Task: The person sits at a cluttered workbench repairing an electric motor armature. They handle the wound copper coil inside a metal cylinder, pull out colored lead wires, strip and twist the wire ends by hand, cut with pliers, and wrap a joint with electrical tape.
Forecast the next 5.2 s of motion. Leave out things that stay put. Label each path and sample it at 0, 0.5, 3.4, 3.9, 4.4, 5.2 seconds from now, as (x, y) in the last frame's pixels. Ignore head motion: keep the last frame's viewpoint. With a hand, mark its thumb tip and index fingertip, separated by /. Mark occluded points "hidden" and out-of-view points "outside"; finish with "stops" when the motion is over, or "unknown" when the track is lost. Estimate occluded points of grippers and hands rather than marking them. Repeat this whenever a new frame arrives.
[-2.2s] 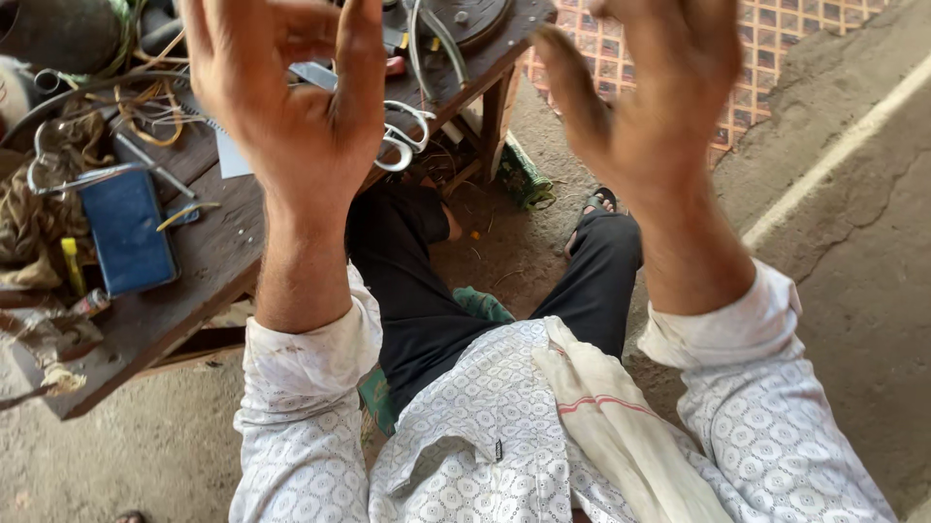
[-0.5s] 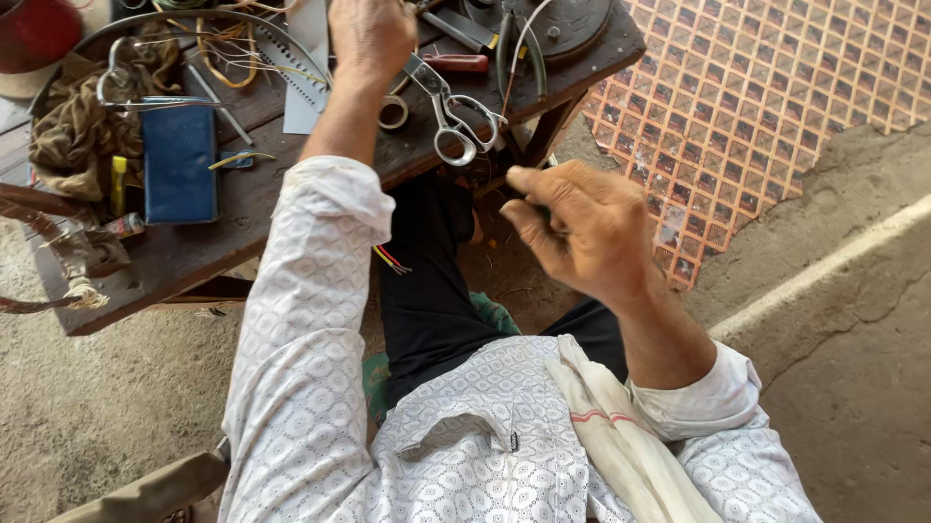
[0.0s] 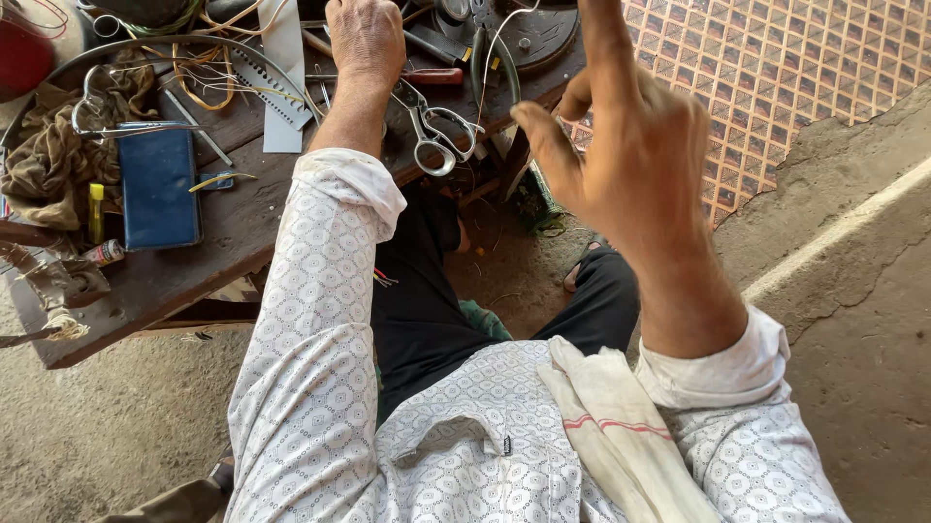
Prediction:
thin wooden stick: hidden hidden (594, 164) (612, 159) (631, 144) (610, 151)
right hand: (528, 109)/outside (523, 85)/outside (549, 39)/(578, 61) (560, 43)/(588, 64) (570, 35)/(607, 61) outside/(576, 21)

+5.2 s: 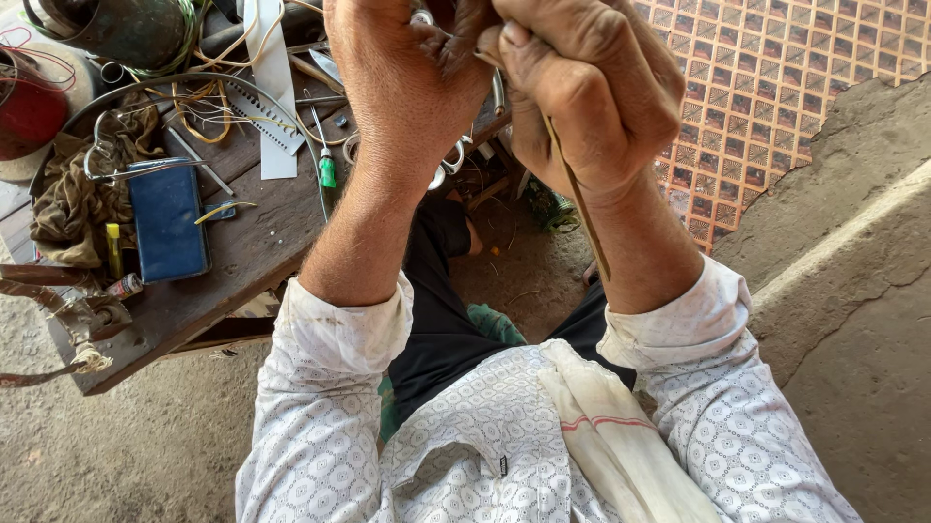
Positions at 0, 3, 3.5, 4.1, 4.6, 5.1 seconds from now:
thin wooden stick: (569, 171) (547, 26) outside outside outside outside
right hand: (485, 16)/(517, 46) (551, 45)/outside (562, 37)/outside (509, 22)/outside (513, 7)/outside outside/(554, 8)

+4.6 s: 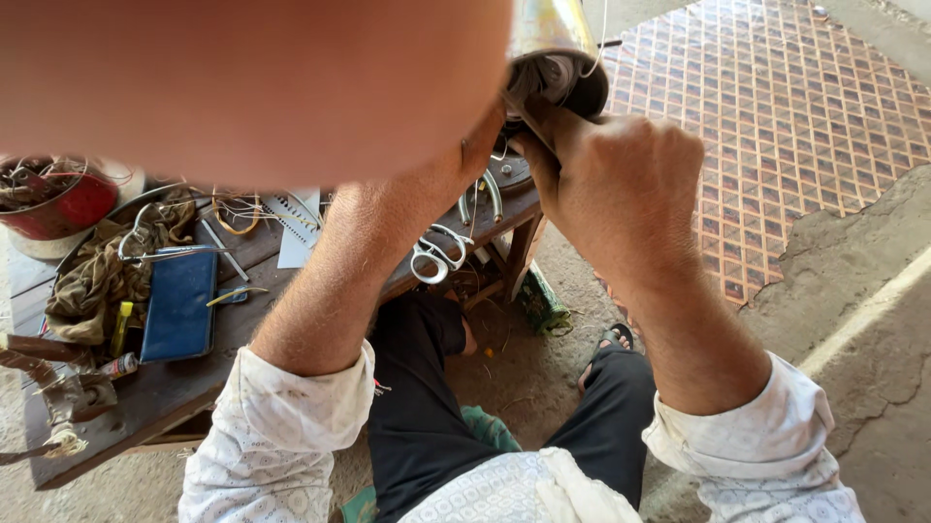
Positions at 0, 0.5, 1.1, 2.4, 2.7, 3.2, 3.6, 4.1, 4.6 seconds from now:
thin wooden stick: (527, 119) (497, 117) (497, 96) (543, 116) (530, 113) (570, 146) (520, 130) (587, 185) (615, 178)
metal cylinder motor housing with coil: (550, 55) (538, 22) (533, 6) outside outside outside outside stops
left hand: (340, 34)/outside (487, 100)/(479, 10) (479, 122)/(468, 25) (477, 134)/outside (476, 131)/outside (490, 108)/outside (495, 101)/outside (470, 142)/(434, 30) (447, 160)/(427, 45)
right hand: (514, 139)/(531, 108) (533, 122)/(546, 141) (537, 134)/(561, 151) (534, 157)/(536, 93) (541, 153)/(532, 93) (538, 169)/(536, 124) (535, 155)/(525, 102) (545, 218)/(547, 184) (566, 214)/(541, 192)

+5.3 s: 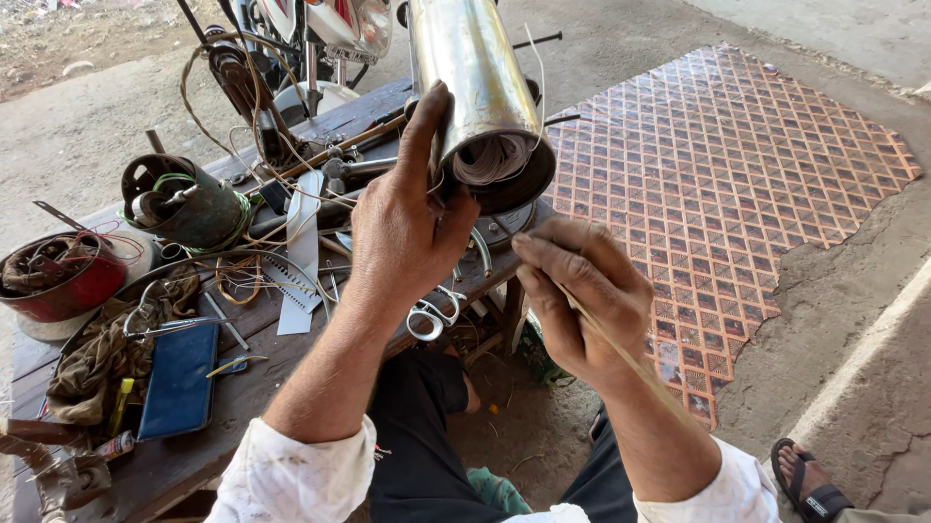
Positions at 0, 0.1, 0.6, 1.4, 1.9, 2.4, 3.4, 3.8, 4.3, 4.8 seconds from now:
thin wooden stick: (599, 331) (607, 325) (541, 300) (506, 324) (513, 308) (631, 307) (625, 299) (624, 306) (624, 300) (567, 195)
metal cylinder motor housing with coil: (477, 81) (482, 84) (495, 96) (500, 96) (490, 92) (482, 83) (469, 84) (469, 84) (469, 84) (452, 60)
left hand: (459, 199)/(427, 87) (469, 194)/(437, 87) (462, 179)/(437, 98) (481, 187)/(442, 105) (472, 185)/(436, 98) (448, 200)/(415, 96) (437, 229)/(417, 180) (438, 225)/(419, 182) (444, 204)/(417, 141) (471, 204)/(440, 107)
right hand: (524, 257)/(525, 244) (521, 241)/(525, 234) (484, 230)/(493, 222) (479, 225)/(472, 203) (478, 217)/(472, 206) (563, 242)/(574, 238) (550, 263)/(548, 250) (562, 277)/(553, 261) (571, 256)/(585, 236) (532, 155)/(543, 127)

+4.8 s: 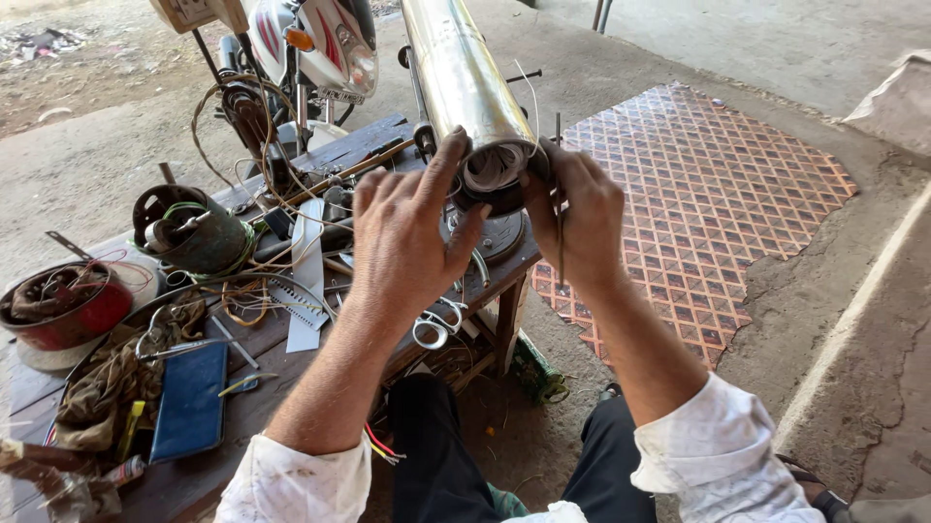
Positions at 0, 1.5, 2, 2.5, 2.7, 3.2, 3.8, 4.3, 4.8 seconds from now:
thin wooden stick: (560, 203) hidden hidden hidden hidden hidden (593, 333) (580, 312) (568, 340)
metal cylinder motor housing with coil: (465, 87) (472, 139) (418, 138) (379, 137) (386, 108) (450, 118) (479, 67) (461, 76) (471, 93)
stool covered with green cloth: (506, 503) (501, 490) (486, 503) (510, 481) (507, 464) (507, 456) stops
left hand: (476, 213)/(449, 129) (414, 197)/(411, 136) unknown
right hand: (527, 169)/(536, 145) (481, 448)/(497, 468) (486, 466)/(485, 506) (519, 414)/(513, 456) (524, 407)/(516, 447) (538, 334)/(545, 352) (548, 290)/(547, 274) (538, 267)/(543, 251) (536, 298)/(525, 271)

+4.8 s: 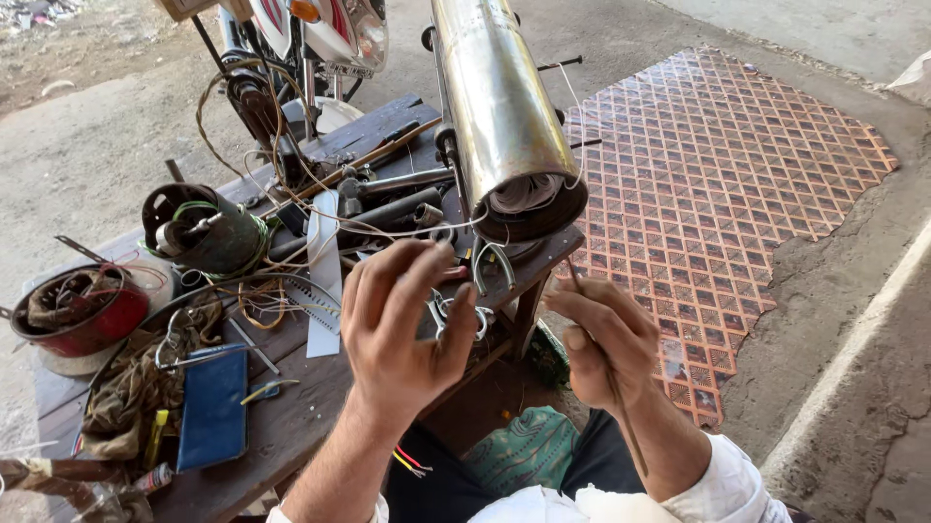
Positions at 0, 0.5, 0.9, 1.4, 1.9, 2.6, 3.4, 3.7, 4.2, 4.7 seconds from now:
thin wooden stick: (608, 370) (564, 318) (562, 323) (563, 327) (566, 330) (568, 331) (648, 246) (616, 229) (781, 379) (646, 209)
white lead wire: (579, 119) (579, 119) (579, 119) (579, 119) (579, 119) (579, 119) (579, 119) (576, 153) (651, 280) (630, 251)
white lead wire: (429, 230) (470, 223) (488, 218) (460, 312) stops
white lead wire: (508, 232) (508, 232) (508, 232) (508, 232) (507, 311) (513, 332) stops
left hand: (465, 277)/(444, 239) (484, 254)/(459, 219) (491, 232)/(448, 265) (180, 365)/(169, 392) (512, 268)/(493, 263) (488, 466)/(477, 485) (472, 254)/(432, 179) (489, 228)/(472, 144) (498, 221)/(485, 141) (504, 229)/(485, 146)
right hand: (574, 324)/(561, 292) (523, 276)/(530, 210) (523, 246)/(526, 194) (520, 252)/(520, 203) (528, 254)/(523, 202) (522, 254)/(520, 202) (579, 195)/(590, 163) (553, 192)/(575, 167) (698, 367)/(722, 361) (614, 219)/(616, 200)

